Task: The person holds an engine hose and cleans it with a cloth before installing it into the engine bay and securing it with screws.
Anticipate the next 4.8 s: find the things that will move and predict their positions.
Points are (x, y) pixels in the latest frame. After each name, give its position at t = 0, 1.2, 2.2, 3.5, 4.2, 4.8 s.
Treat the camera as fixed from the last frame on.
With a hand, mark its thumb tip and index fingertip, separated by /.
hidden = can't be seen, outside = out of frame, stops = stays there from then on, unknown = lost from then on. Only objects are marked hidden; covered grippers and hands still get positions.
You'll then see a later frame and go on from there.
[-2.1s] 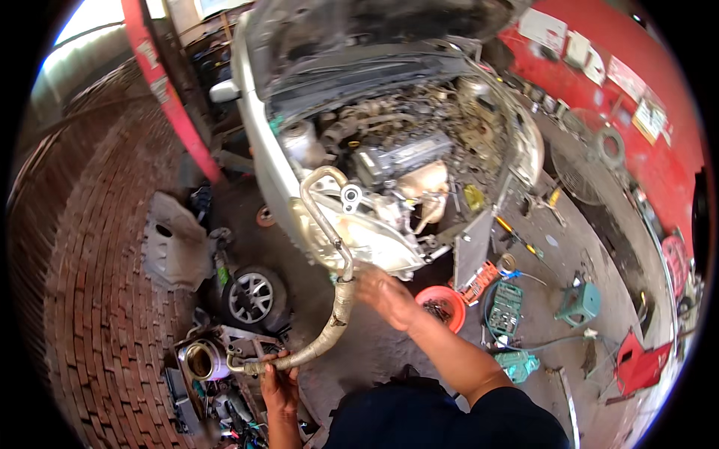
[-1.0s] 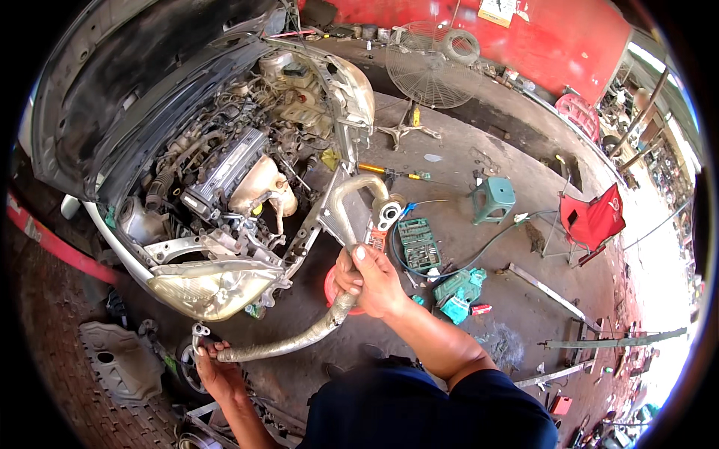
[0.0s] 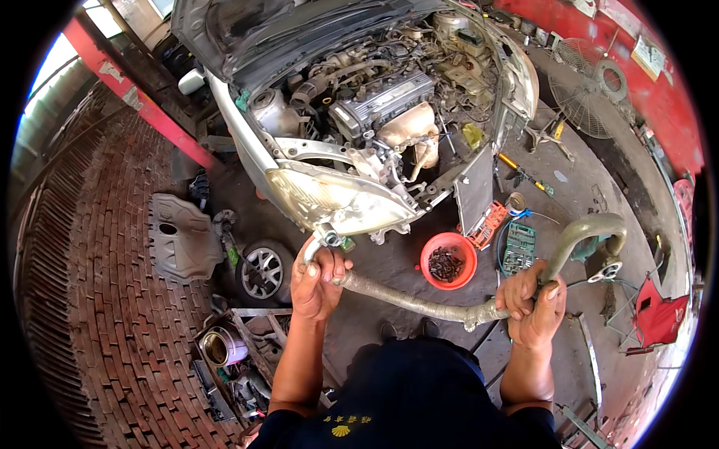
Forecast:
curved silver engine hose with metal fittings: (461, 314) (442, 319) (482, 247) (503, 247) (555, 222) (535, 264)
blue air blow gun with long nozzle and air line: (524, 213) (524, 213) (524, 213) (542, 223) (581, 235) (594, 335)
left hand: (308, 269)/(330, 230) (346, 274)/(359, 268) (489, 259)/(484, 255) (496, 236)/(494, 235) (555, 232)/(550, 226) (547, 192)/(544, 201)
right hand: (563, 289)/(526, 294) (511, 260)/(498, 270) (480, 255)/(474, 255) (544, 282)/(542, 284) (566, 327)/(570, 326) (596, 323)/(587, 331)

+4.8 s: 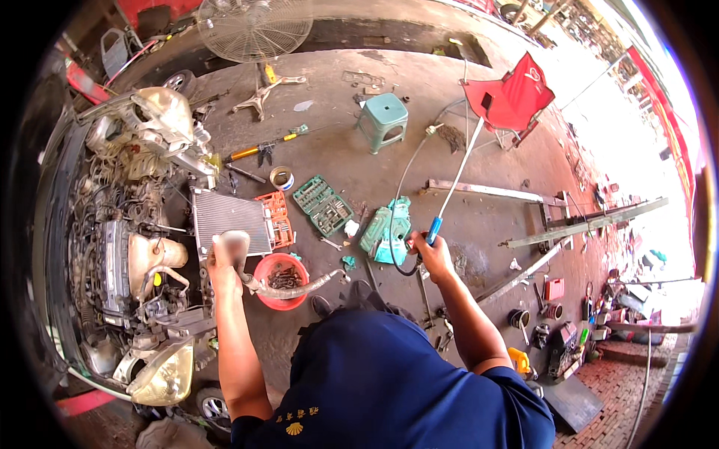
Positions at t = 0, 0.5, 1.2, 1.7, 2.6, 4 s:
curved silver engine hose with metal fittings: (273, 293) (269, 264) (295, 237) (299, 191) (309, 199) (304, 182)
blue air blow gun with long nozzle and air line: (435, 228) (438, 264) (363, 288) (394, 288) (389, 284) (382, 270)
left hand: (213, 239)/(227, 237) (264, 251)/(256, 249) (262, 220)/(287, 234) (229, 191)/(258, 202) (285, 215)/(287, 214) (273, 222)/(277, 222)
right hand: (413, 236)/(414, 247) (432, 271)/(441, 257) (368, 287)/(366, 274) (392, 294)/(385, 279) (392, 294)/(384, 285) (373, 277)/(377, 265)

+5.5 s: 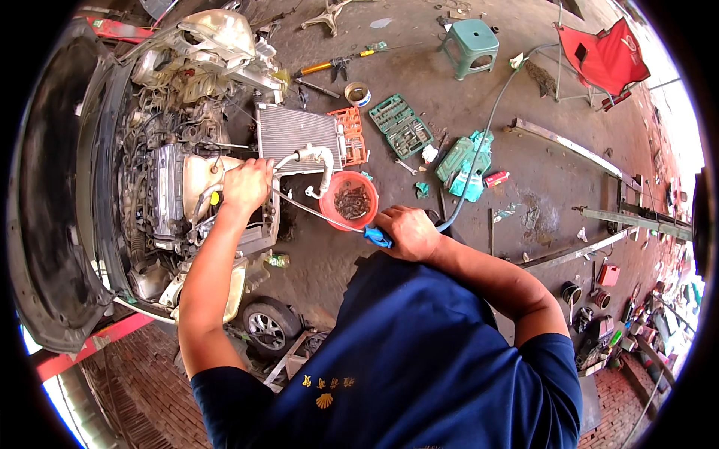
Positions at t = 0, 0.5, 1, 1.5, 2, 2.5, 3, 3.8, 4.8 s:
curved silver engine hose with metal fittings: (318, 153) (320, 143) (293, 98) (321, 92) (330, 91) (323, 95) (323, 96) (319, 77) (404, 136)
blue air blow gun with long nozzle and air line: (377, 237) (384, 232) (426, 210) (417, 184) (430, 187) (426, 186) (421, 183) (490, 129) (422, 104)
left hand: (271, 163)/(258, 171) (272, 151)/(261, 159) (223, 130)/(221, 142) (238, 128)/(235, 142) (246, 127)/(241, 135) (243, 131)/(239, 138) (243, 132)/(239, 139) (233, 190)/(252, 202) (370, 111)/(354, 68)
right hand: (377, 240)/(379, 223) (382, 236)/(387, 223) (420, 217)/(432, 213) (412, 192)/(427, 191) (425, 196)/(440, 197) (422, 197)/(435, 195) (417, 193)/(430, 192) (464, 120)/(460, 98) (397, 117)/(388, 76)

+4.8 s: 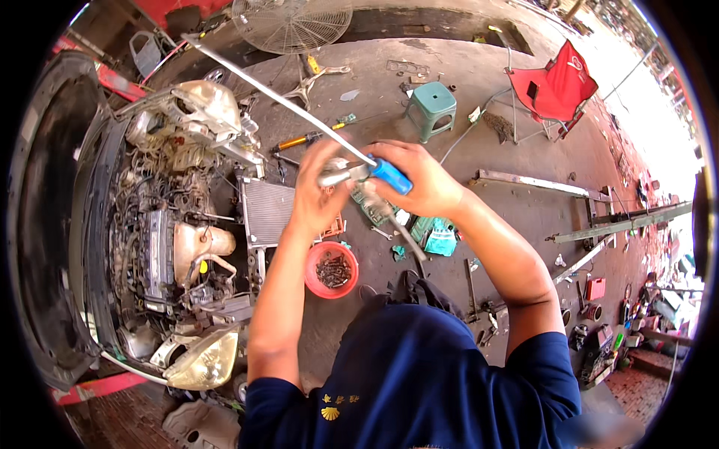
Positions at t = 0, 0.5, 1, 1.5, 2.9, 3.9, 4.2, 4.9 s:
curved silver engine hose with metal fittings: (377, 202) (330, 244) (318, 251) (321, 251) (346, 252) stops
blue air blow gun with long nozzle and air line: (389, 175) (446, 253) (404, 275) (411, 273) (417, 266) (406, 263) (414, 263) (419, 260)
left hand: (348, 184)/(333, 148) (304, 178)/(302, 177) (294, 182)/(282, 172) (291, 183)/(280, 172) (281, 183)/(276, 186) (283, 184)/(280, 189) (288, 182)/(286, 190) (287, 180)/(287, 187)
right hand: (371, 187)/(362, 156) (439, 264)/(446, 251) (397, 281)/(409, 275) (402, 281)/(415, 277) (409, 276)/(412, 269) (397, 269)/(401, 265) (403, 272)/(407, 267) (409, 269)/(410, 265)

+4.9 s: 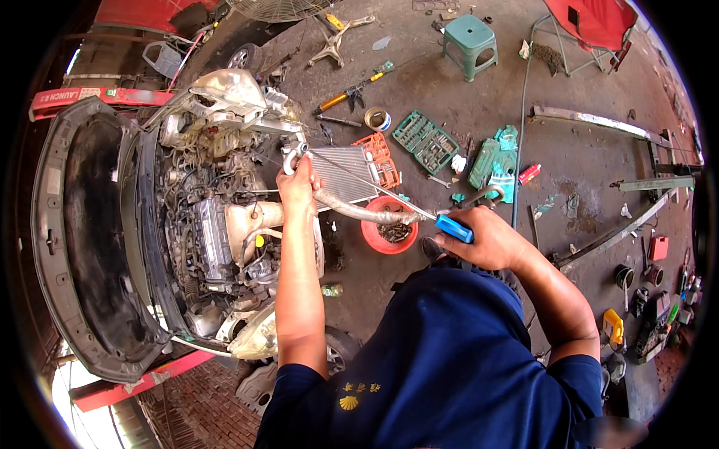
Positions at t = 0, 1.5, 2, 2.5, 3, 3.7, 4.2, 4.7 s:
curved silver engine hose with metal fittings: (384, 218) (384, 221) (378, 212) (374, 216) (386, 222) (382, 226) (386, 223) (380, 202)
blue air blow gun with long nozzle and air line: (454, 228) (450, 222) (451, 230) (446, 231) (478, 200) (470, 186) (467, 199) (451, 221)
left hand: (307, 152)/(309, 159) (311, 154)/(314, 157) (305, 154)/(306, 161) (308, 158)/(307, 161) (293, 166)/(298, 156) (282, 179)/(290, 160) (261, 172)/(291, 154) (267, 164)/(294, 169)
right hand: (439, 240)/(444, 233) (438, 237)/(442, 231) (438, 242)/(447, 235) (433, 243)/(444, 240) (459, 223)/(469, 228) (455, 208)/(466, 218) (450, 221)/(459, 226) (439, 235)/(454, 233)

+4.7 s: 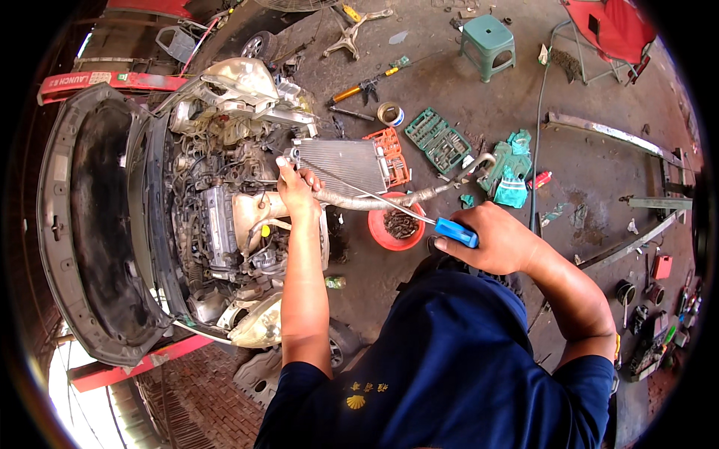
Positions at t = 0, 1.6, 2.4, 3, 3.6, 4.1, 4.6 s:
curved silver engine hose with metal fittings: (388, 203) (385, 193) (378, 195) (379, 200) (379, 206) (411, 233) (394, 237)
blue air blow gun with long nozzle and air line: (456, 232) (538, 247) (533, 243) (530, 255) (510, 265) (452, 255) (462, 252)
left hand: (275, 159)/(302, 165) (271, 181)/(280, 180) (263, 183)/(276, 182) (268, 189)/(280, 188) (274, 193)/(285, 193) (310, 187)/(336, 187) (322, 189)/(339, 198)
right hand: (443, 245)/(459, 243) (526, 252)/(527, 253) (520, 247)/(524, 252) (517, 259)/(522, 263) (497, 276)/(502, 273) (439, 267)/(453, 262) (447, 265)/(459, 260)

